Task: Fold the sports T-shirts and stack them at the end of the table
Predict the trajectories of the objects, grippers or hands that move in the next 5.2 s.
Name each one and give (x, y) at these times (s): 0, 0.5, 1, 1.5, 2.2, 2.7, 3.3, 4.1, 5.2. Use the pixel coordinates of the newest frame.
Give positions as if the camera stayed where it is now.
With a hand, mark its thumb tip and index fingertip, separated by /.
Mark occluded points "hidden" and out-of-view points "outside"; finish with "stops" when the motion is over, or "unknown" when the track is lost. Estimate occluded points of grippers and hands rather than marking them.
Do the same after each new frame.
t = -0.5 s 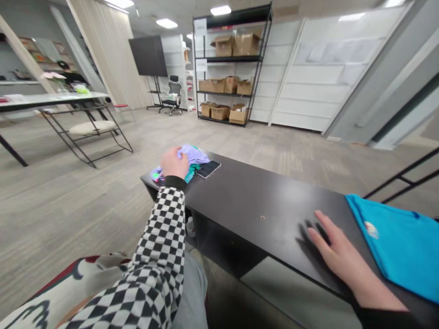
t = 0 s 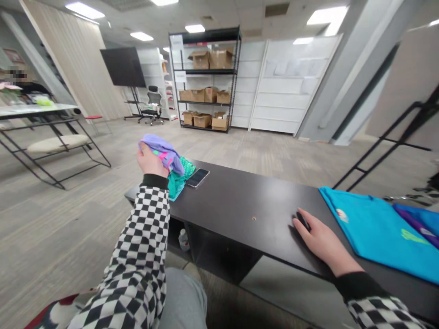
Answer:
lavender T-shirt: (224, 192) (270, 218) (281, 220) (290, 224) (277, 226) (257, 232) (260, 241) (268, 241) (277, 246)
right hand: (294, 220)/(296, 211) (302, 222)/(294, 217) (288, 224)/(287, 220) (349, 215)/(350, 213) (287, 243)/(295, 226) (264, 273)/(265, 262) (272, 228)/(271, 226) (294, 230)/(295, 233) (294, 236)/(295, 237)

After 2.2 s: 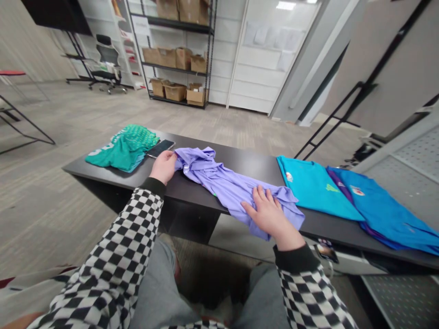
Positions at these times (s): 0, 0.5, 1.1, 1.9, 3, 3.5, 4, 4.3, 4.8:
lavender T-shirt: (233, 187) (218, 194) (218, 203) (226, 202) (231, 205) (231, 207) (242, 207) (236, 205) (236, 204)
left hand: (178, 154)/(178, 156) (215, 193)/(216, 180) (224, 182)/(221, 176) (169, 154)/(161, 146) (229, 189)/(225, 185) (202, 161)/(202, 167) (215, 188)/(217, 174) (205, 187)/(215, 188) (220, 201)/(225, 188)
right hand: (244, 202)/(252, 188) (218, 226)/(222, 218) (231, 191)/(230, 190) (249, 190)/(250, 193) (248, 195)/(249, 196) (270, 186)/(273, 185) (276, 185)/(277, 181) (248, 198)/(247, 187) (249, 198)/(250, 185)

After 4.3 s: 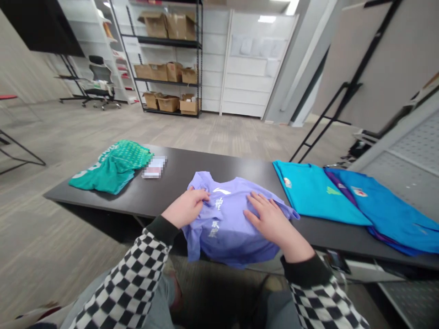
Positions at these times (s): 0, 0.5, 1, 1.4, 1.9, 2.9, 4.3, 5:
lavender T-shirt: (235, 219) (238, 218) (228, 217) (228, 221) (225, 211) (225, 198) (253, 194) (237, 200)
left hand: (200, 201)/(211, 202) (216, 218)/(221, 202) (153, 180)/(156, 169) (216, 188)/(212, 176) (223, 175)/(217, 163) (224, 164)/(218, 155) (236, 172)/(235, 162) (200, 193)/(200, 179)
right hand: (247, 211)/(245, 198) (248, 210)/(248, 195) (251, 205)/(252, 191) (250, 192)/(248, 183) (234, 179)/(241, 169) (233, 167)/(240, 160) (305, 158)/(310, 172) (288, 175)/(286, 174)

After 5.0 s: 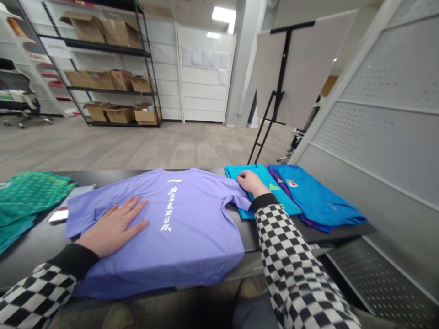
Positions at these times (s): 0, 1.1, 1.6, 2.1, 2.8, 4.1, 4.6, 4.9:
lavender T-shirt: (168, 228) (153, 232) stops
stack of folded blue and purple T-shirts: (314, 196) (314, 196) (314, 196) (314, 196) (318, 200) (323, 206) (336, 218) (334, 217)
left hand: (143, 221)/(145, 202) (141, 220)/(145, 202) (197, 233)/(201, 212) (267, 265)/(273, 232) (265, 266)/(272, 232) (302, 323)/(328, 315) outside/(328, 327) outside
right hand: (237, 179)/(236, 178) (266, 230)/(258, 211) (291, 249)/(275, 223) (303, 227)/(299, 207) (337, 240)/(317, 219) (347, 226)/(343, 225) (381, 248)/(375, 237) (372, 235)/(362, 232)

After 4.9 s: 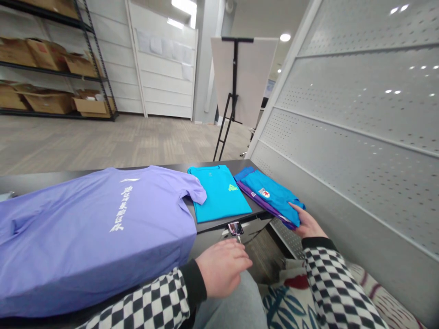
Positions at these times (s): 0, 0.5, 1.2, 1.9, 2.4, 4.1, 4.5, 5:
stack of folded blue and purple T-shirts: (269, 195) (296, 174) (291, 189) (220, 179) (214, 185) (213, 145) (216, 138) (214, 184)
left hand: (239, 278)/(254, 268) (235, 272)/(251, 263) (249, 248)/(257, 224) (250, 236)/(242, 214) (218, 250)/(225, 234) unknown
right hand: (286, 203)/(283, 202) (306, 164)/(303, 161) (318, 152)/(306, 126) (228, 149)/(223, 147) (217, 168)/(218, 158) (223, 134)/(225, 128) (231, 129)/(233, 126) (244, 201)/(230, 192)

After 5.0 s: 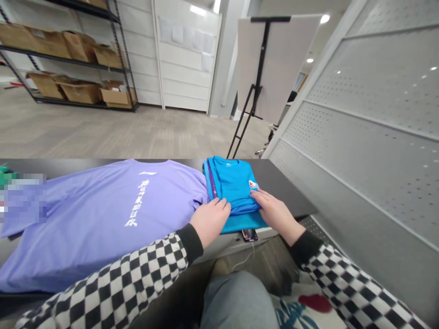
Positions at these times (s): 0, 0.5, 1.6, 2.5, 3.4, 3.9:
turquoise T-shirt with green logo: (240, 223) (240, 223) (251, 208) (258, 200) (290, 205) (265, 208)
stack of folded blue and purple T-shirts: (233, 186) (238, 197) (257, 185) (266, 180) (265, 181) (265, 184)
left hand: (224, 212)/(231, 206) (236, 240)/(233, 232) (174, 198)/(169, 185) (175, 198)/(170, 185) (177, 197)/(171, 184) (173, 191)/(169, 179)
right hand: (262, 206)/(247, 194) (263, 237)/(253, 214) (245, 181)/(247, 171) (251, 188)/(251, 176) (241, 181)/(244, 170) (180, 183)/(189, 172)

